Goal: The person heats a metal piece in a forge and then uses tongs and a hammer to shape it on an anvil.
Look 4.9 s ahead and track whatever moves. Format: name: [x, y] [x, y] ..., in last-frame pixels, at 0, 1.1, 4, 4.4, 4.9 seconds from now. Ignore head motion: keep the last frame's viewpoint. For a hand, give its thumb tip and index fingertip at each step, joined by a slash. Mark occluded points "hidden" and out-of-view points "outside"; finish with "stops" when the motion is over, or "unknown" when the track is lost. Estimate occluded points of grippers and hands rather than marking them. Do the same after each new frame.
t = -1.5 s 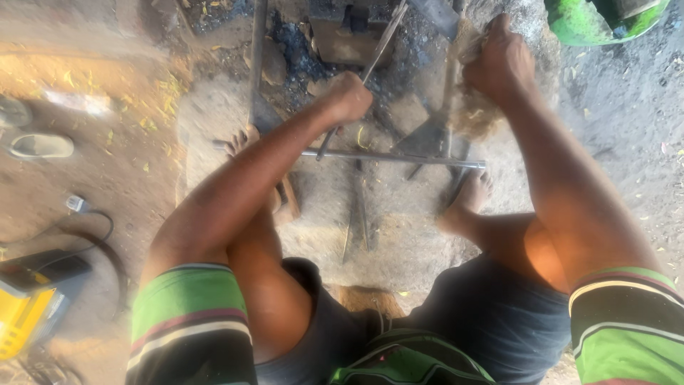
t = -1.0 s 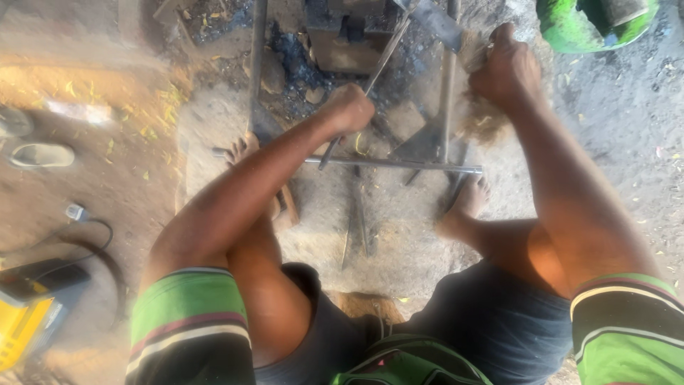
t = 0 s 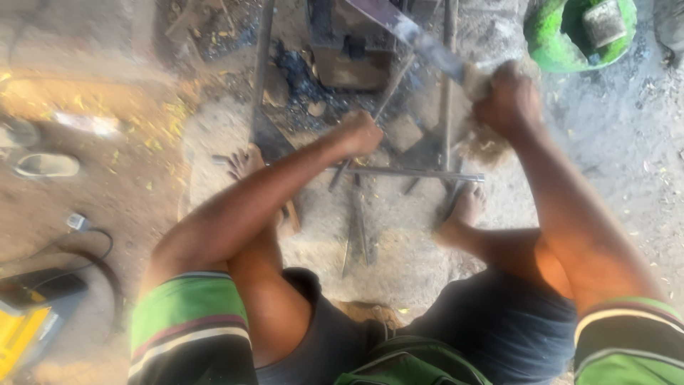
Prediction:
long metal tongs: [383, 102] [366, 197] [395, 200] [425, 95] [409, 82]
flat steel blade: [406, 30] [406, 43] hidden [348, 39] [344, 34]
frayed brown burlap rag: [481, 120] [437, 160] [336, 125] [338, 92] [342, 97]
left hand: [372, 132]/[365, 133] [380, 186]/[360, 171] [347, 95]/[335, 89] [341, 92]/[325, 76] [353, 84]/[325, 72]
right hand: [480, 101]/[498, 73] [424, 140]/[417, 136] [395, 221]/[394, 219] [434, 128]/[427, 124] [426, 120]/[422, 114]

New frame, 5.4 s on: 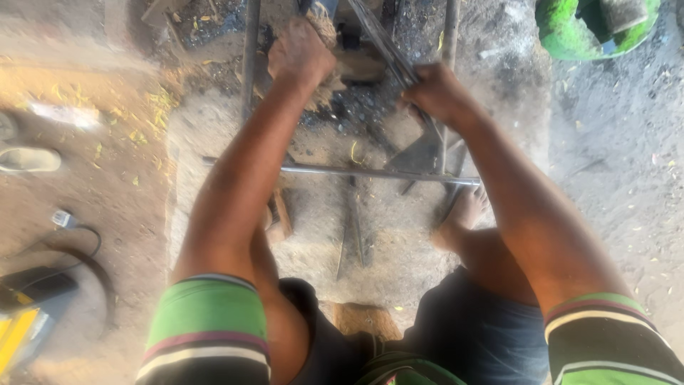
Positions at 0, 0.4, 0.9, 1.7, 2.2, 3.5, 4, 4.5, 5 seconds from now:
long metal tongs: [389, 51] [387, 53] [377, 69] [369, 85] [366, 96] [360, 75] [351, 84] [362, 84] [373, 77]
flat steel blade: [320, 5] [321, 5] [314, 18] [313, 25] [312, 24] [288, 23] [277, 27] [293, 26] [301, 24]
frayed brown burlap rag: [322, 48] [322, 49] [311, 56] [304, 66] [291, 83] [245, 86] [217, 83] [229, 86] [253, 79]
left hand: [323, 56]/[297, 32] [326, 59]/[305, 59] [313, 71]/[297, 61] [317, 93]/[290, 79] [296, 105]/[275, 85] [248, 101]/[227, 90] [221, 104]/[200, 88] [233, 102]/[213, 95] [251, 94]/[236, 95]
right hand: [399, 100]/[400, 94] [398, 102]/[399, 100] [392, 116]/[388, 106] [389, 131]/[383, 127] [391, 138]/[384, 125] [385, 124]/[376, 117] [383, 132]/[372, 120] [393, 135]/[381, 124] [399, 129]/[391, 105]

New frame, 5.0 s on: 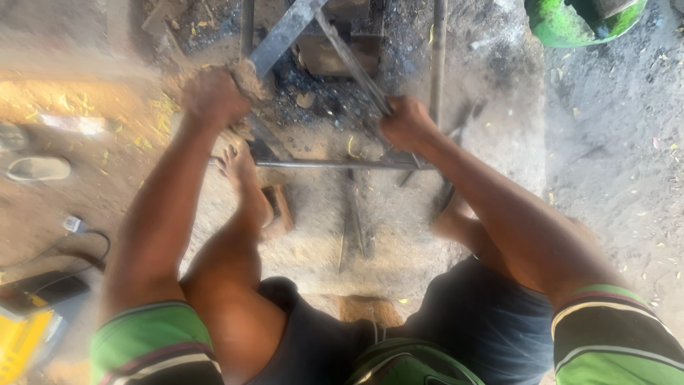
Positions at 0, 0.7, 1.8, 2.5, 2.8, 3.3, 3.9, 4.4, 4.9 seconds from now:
long metal tongs: [361, 77] [367, 69] [373, 64] [379, 62] [381, 59] [382, 58] [389, 60] stops
flat steel blade: [289, 28] [306, 17] [306, 23] [314, 23] [316, 22] [314, 22] [318, 24] [322, 23] [324, 22]
frayed brown burlap rag: [245, 86] [260, 79] [274, 80] [282, 77] [287, 74] [288, 72] [298, 65] [304, 64] [307, 63]
left hand: [244, 100]/[229, 102] [259, 98]/[242, 92] [272, 97]/[255, 92] [277, 97]/[265, 97] [282, 95]/[262, 88] [293, 93]/[272, 86] [301, 82]/[281, 83] [304, 86]/[285, 83] [312, 80]/[290, 76]
right hand: [390, 127]/[381, 104] [391, 119]/[381, 109] [400, 113]/[391, 100] [403, 114]/[395, 94] [404, 111]/[397, 92] [402, 108]/[396, 92] [401, 108]/[400, 85] [403, 117]/[401, 95] [406, 113]/[403, 102]

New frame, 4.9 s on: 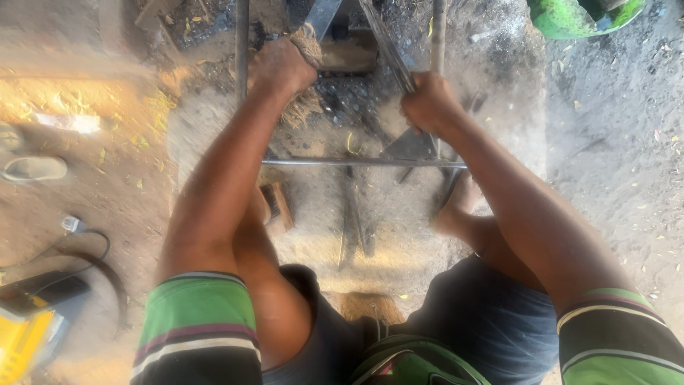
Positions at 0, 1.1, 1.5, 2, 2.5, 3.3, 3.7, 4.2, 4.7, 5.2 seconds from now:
long metal tongs: [392, 56] [402, 55] [402, 56] [404, 59] [392, 58] [390, 60] [382, 64] [379, 66] [384, 57] [392, 48]
flat steel blade: [324, 14] [327, 18] [327, 19] [328, 19] [323, 19] [324, 19] [319, 21] [312, 22] [313, 26] [308, 28]
frayed brown burlap rag: [307, 56] [313, 58] [314, 57] [314, 58] [304, 54] [307, 60] [299, 67] [291, 66] [288, 73] [281, 73]
left hand: [312, 73]/[289, 70] [325, 60]/[296, 57] [328, 58]/[295, 55] [319, 69]/[295, 64] [323, 75]/[290, 67] [303, 81]/[289, 82] [303, 84]/[285, 86] [295, 90]/[276, 88] [290, 93]/[272, 95] [275, 95]/[259, 95]
right hand: [408, 106]/[404, 95] [417, 96]/[414, 88] [412, 90]/[412, 84] [411, 97]/[411, 94] [402, 105]/[401, 101] [409, 114]/[404, 108] [399, 120]/[398, 118] [395, 115]/[391, 109] [399, 99]/[397, 87] [406, 88]/[403, 84]

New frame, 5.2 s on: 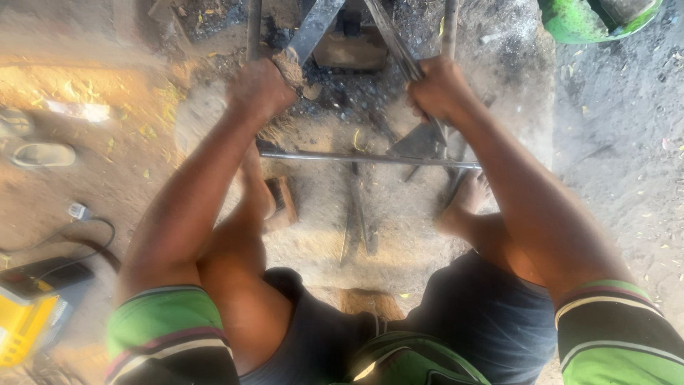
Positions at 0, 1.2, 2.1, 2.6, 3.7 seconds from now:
long metal tongs: [399, 48] [372, 61] [368, 67] [364, 69] [386, 52]
flat steel blade: [315, 26] [301, 24] [297, 23] [290, 27] [302, 27]
frayed brown burlap rag: [287, 71] [259, 77] [249, 75] [243, 77] [274, 75]
left hand: [281, 93]/[266, 93] [254, 89]/[237, 85] [251, 90]/[230, 87] [246, 90]/[221, 85] [292, 92]/[271, 94]
right hand: [412, 89]/[409, 84] [393, 106]/[390, 104] [388, 115]/[389, 117] [381, 119]/[380, 122] [397, 91]/[397, 90]

